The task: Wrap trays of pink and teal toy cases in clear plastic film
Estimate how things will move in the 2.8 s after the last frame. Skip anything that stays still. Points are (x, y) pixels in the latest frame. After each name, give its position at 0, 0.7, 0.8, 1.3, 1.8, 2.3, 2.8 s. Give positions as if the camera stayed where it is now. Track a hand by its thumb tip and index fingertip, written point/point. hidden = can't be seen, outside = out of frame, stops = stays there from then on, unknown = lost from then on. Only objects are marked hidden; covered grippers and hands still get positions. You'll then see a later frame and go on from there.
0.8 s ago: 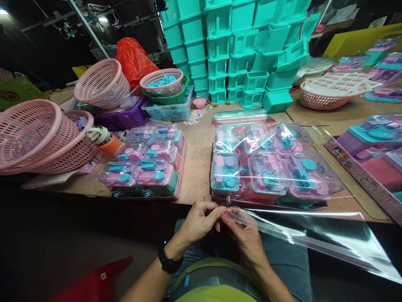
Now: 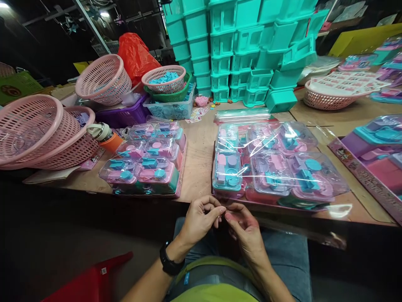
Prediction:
clear plastic film wrap: (271, 178) (272, 178) (272, 178) (271, 175) (267, 173) stops
left hand: (228, 206)/(222, 214) (229, 207)/(219, 228) (228, 208)/(218, 229) (225, 206)/(228, 216) (233, 208)/(230, 218) (238, 211)/(231, 221) (235, 209)/(230, 218)
right hand: (226, 213)/(227, 212) (222, 216)/(221, 219) (224, 218)/(222, 220) (250, 235)/(250, 239) outside (331, 216)/(331, 204) (317, 225)/(314, 228)

